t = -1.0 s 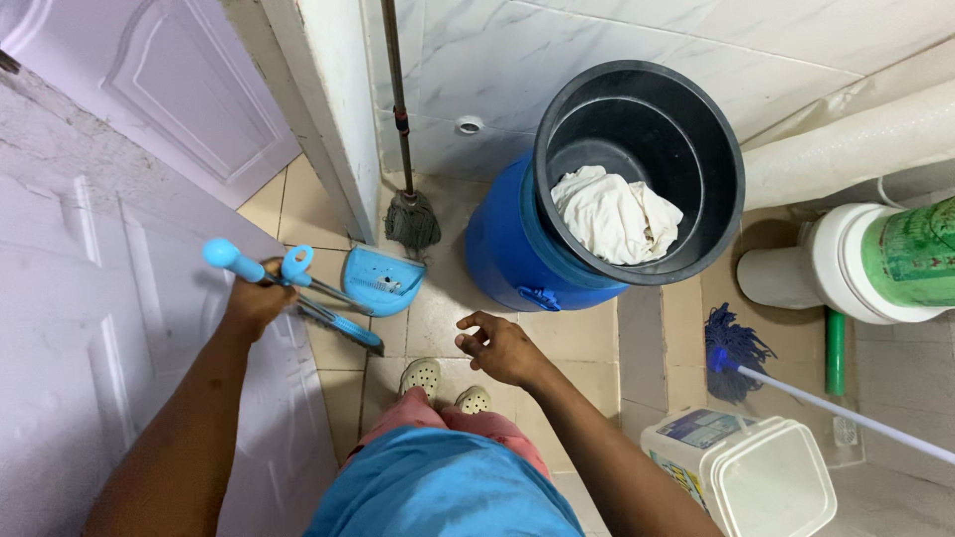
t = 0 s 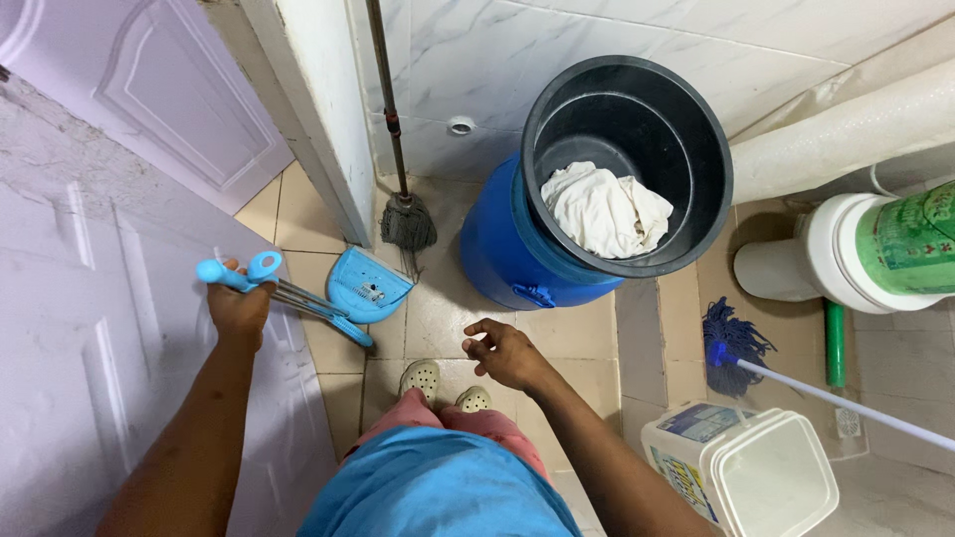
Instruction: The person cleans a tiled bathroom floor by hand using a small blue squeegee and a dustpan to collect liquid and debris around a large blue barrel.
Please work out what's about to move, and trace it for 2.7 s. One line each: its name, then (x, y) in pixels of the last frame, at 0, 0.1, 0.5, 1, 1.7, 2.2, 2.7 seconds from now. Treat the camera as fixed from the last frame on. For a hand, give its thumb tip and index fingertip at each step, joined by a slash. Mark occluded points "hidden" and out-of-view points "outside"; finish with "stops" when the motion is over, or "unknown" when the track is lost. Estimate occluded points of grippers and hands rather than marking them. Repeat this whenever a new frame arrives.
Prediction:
blue long-handled dustpan and squeegee set: (346, 292) (345, 292) (344, 296) (333, 299) (291, 304) (291, 301) (331, 276)
left hand: (271, 284)/(235, 263) (271, 285)/(232, 265) (270, 283)/(220, 267) (275, 269)/(203, 266) (242, 252)/(203, 231) (241, 253)/(199, 228) (316, 198)/(241, 180)
right hand: (466, 343)/(468, 335) (467, 343)/(470, 336) (474, 340)/(476, 332) (450, 266)/(441, 276) (411, 211)/(405, 227) (429, 201)/(424, 216) (447, 213)/(440, 228)

